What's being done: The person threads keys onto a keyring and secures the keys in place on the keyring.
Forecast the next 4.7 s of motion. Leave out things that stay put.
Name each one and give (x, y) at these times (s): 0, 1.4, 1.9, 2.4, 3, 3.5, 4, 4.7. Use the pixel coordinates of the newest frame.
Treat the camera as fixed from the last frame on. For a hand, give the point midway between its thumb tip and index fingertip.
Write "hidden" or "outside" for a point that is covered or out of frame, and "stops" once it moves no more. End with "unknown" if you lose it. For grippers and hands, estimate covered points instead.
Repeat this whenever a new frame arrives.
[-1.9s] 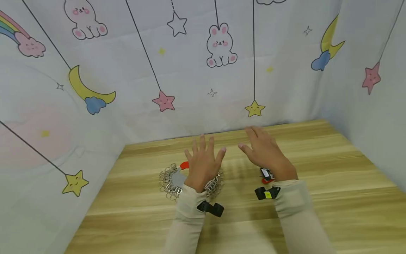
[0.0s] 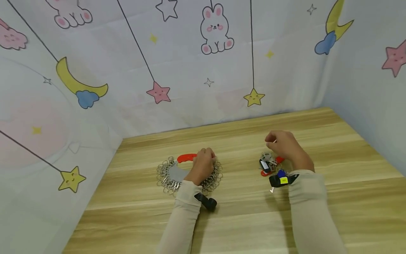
key with green tag: hidden (244, 147) (224, 154) (221, 163) stops
right hand: (261, 142) (236, 136) (217, 147) (214, 155) stops

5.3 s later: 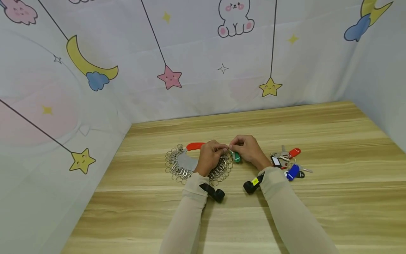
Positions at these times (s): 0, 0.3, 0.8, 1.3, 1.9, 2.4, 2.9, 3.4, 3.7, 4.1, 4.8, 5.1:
key with green tag: (235, 155) (235, 155) (235, 155) (233, 149) (234, 145) (234, 143) (232, 149) stops

